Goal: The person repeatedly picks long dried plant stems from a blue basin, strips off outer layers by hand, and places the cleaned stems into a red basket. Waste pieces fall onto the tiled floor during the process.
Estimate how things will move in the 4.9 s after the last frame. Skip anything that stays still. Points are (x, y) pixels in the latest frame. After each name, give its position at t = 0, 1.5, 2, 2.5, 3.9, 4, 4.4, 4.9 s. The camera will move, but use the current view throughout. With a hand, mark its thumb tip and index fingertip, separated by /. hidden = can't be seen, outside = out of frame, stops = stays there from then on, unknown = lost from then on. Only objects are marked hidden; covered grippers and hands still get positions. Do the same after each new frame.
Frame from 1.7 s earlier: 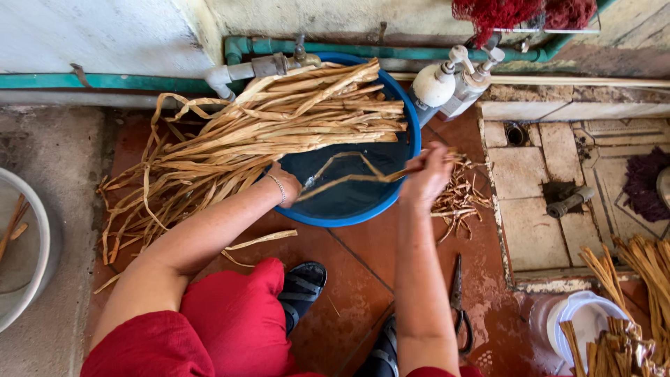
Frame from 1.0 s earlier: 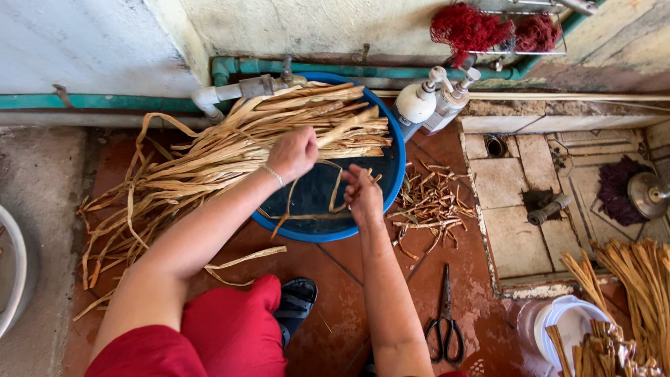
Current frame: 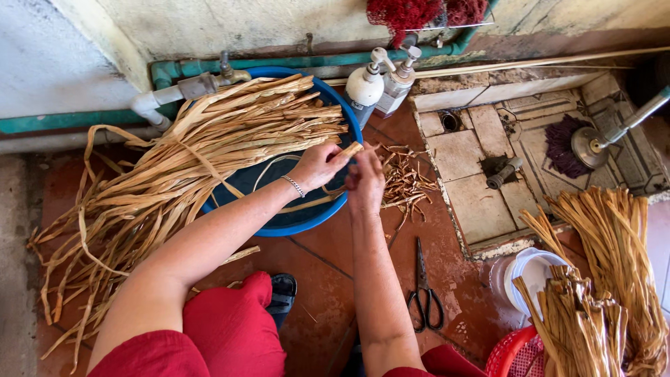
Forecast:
bundle of long dried plant stems: (330, 178) (388, 197) (399, 198) (416, 198) (317, 181) (315, 185) (328, 181) (345, 180)
left hand: (349, 158)/(343, 162) (379, 211)/(366, 215) (359, 223)/(347, 224) (314, 212)/(305, 211) (285, 136)/(282, 138) (294, 150)/(290, 154) (300, 198)/(305, 188) (350, 161)/(346, 170)
right hand: (370, 155)/(365, 153) (451, 177)/(451, 175) (496, 190)/(495, 185) (541, 200)/(542, 195) (339, 151)/(335, 153) (340, 152)/(329, 154) (362, 145)/(356, 143) (362, 153)/(349, 152)

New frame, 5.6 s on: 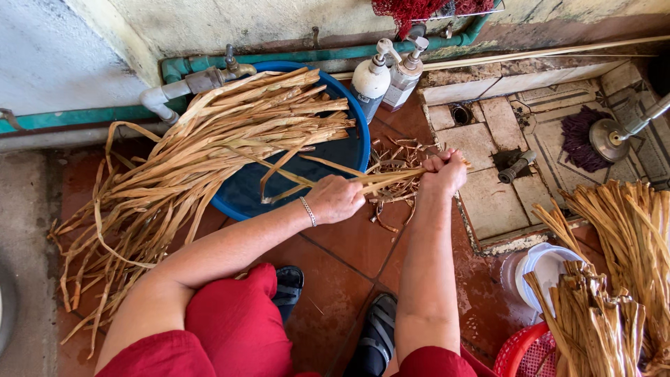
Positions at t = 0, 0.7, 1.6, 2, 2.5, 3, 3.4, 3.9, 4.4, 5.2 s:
bundle of long dried plant stems: (379, 181) (419, 183) (354, 184) (345, 186) (351, 183) (388, 174) (400, 184) (418, 186) (414, 155) (343, 175)
left hand: (359, 192)/(348, 199) (289, 194)/(285, 194) (282, 145)/(284, 140) (313, 141)/(308, 141) (372, 151)/(370, 158) (386, 184)/(370, 192) (362, 197)/(350, 201) (321, 204)/(311, 205) (271, 187)/(269, 183) (305, 145)/(305, 144)
right hand: (458, 154)/(455, 156) (564, 160)/(555, 163) (375, 141)/(372, 144) (361, 143)/(351, 141) (383, 143)/(370, 139) (439, 155)/(434, 155) (494, 165)/(492, 164) (543, 187)/(540, 178) (532, 127)/(516, 132) (360, 144)/(355, 144)

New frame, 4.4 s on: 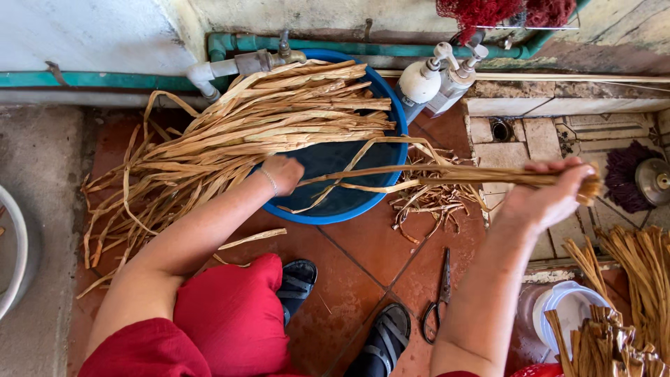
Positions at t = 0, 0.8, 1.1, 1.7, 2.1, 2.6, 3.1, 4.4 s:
bundle of long dried plant stems: (450, 173) (369, 181) (376, 182) (401, 196) (441, 199) (439, 184) (373, 184) (411, 198)
left hand: (292, 180)/(292, 176) (336, 143)/(336, 143) (371, 165)/(371, 161) (380, 201)/(367, 204) (341, 197)/(328, 199) (289, 174)/(289, 175) (308, 125)/(308, 121) (388, 207)/(375, 203)
right hand: (590, 166)/(570, 168) (393, 152)/(388, 151) (397, 155)/(394, 151) (482, 179)/(473, 177) (559, 206)/(559, 206) (581, 169)/(567, 171) (402, 150)/(399, 154) (495, 182)/(486, 180)

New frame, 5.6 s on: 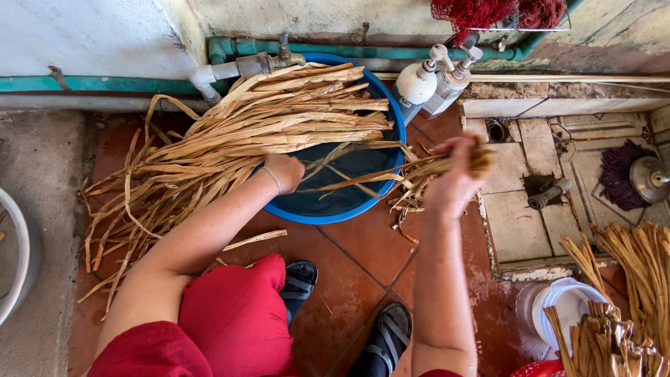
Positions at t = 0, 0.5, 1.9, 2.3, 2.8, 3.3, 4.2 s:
bundle of long dried plant stems: (408, 173) (362, 184) (401, 200) (417, 192) (455, 200) (483, 204) (370, 191)
left hand: (289, 177)/(290, 177) (297, 119)/(300, 108) (414, 178)/(407, 177) (401, 197)/(389, 195) (376, 206)/(365, 207) (314, 186)/(310, 184) (307, 108)/(308, 103)
right hand: (468, 140)/(465, 138) (376, 156)/(374, 156) (435, 159)/(421, 158) (487, 168)/(476, 172) (580, 206)/(571, 203) (639, 224)/(622, 218) (395, 157)/(397, 158)

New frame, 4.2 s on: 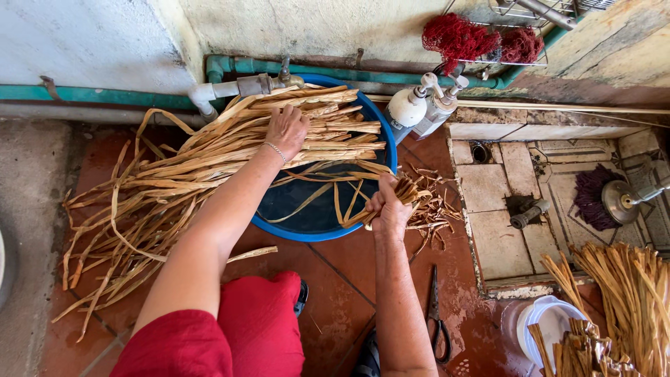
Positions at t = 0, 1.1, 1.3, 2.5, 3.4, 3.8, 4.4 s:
bundle of long dried plant stems: (361, 209) (374, 206) (377, 205) (427, 222) (481, 240) (513, 205) (475, 125)
left hand: (301, 127)/(303, 123) (365, 197)/(365, 183) (378, 184)/(377, 175) (418, 223)/(403, 230) (348, 222)/(340, 229) (289, 202)/(288, 202) (447, 201)/(455, 145)
right hand: (386, 178)/(388, 179) (389, 183)/(397, 184) (392, 185)/(400, 185) (487, 203)/(478, 202) (618, 269)/(609, 259) outside (662, 50)/(640, 50)

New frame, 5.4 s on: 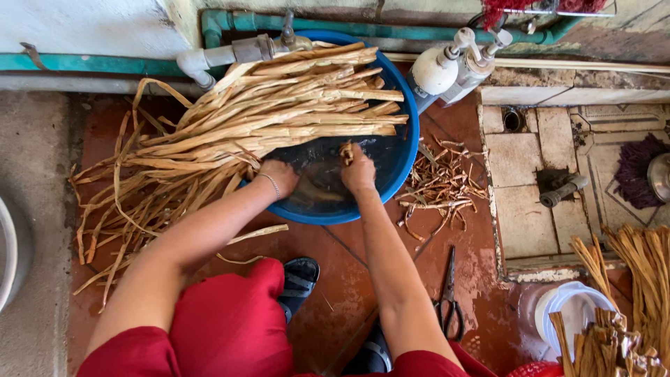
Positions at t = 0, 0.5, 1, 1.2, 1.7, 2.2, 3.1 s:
bundle of long dried plant stems: (319, 191) (400, 128) (491, 108) (508, 110) (566, 175) (404, 223) (622, 256)
left hand: (288, 182)/(285, 183) (312, 166)/(310, 158) (346, 112)/(342, 109) (361, 93)/(349, 86) (374, 138)/(370, 107) (335, 146)/(330, 136) (614, 288)/(628, 261)
right hand: (338, 152)/(346, 138) (473, 70)/(469, 76) outside outside outside (529, 266)/(527, 263) outside

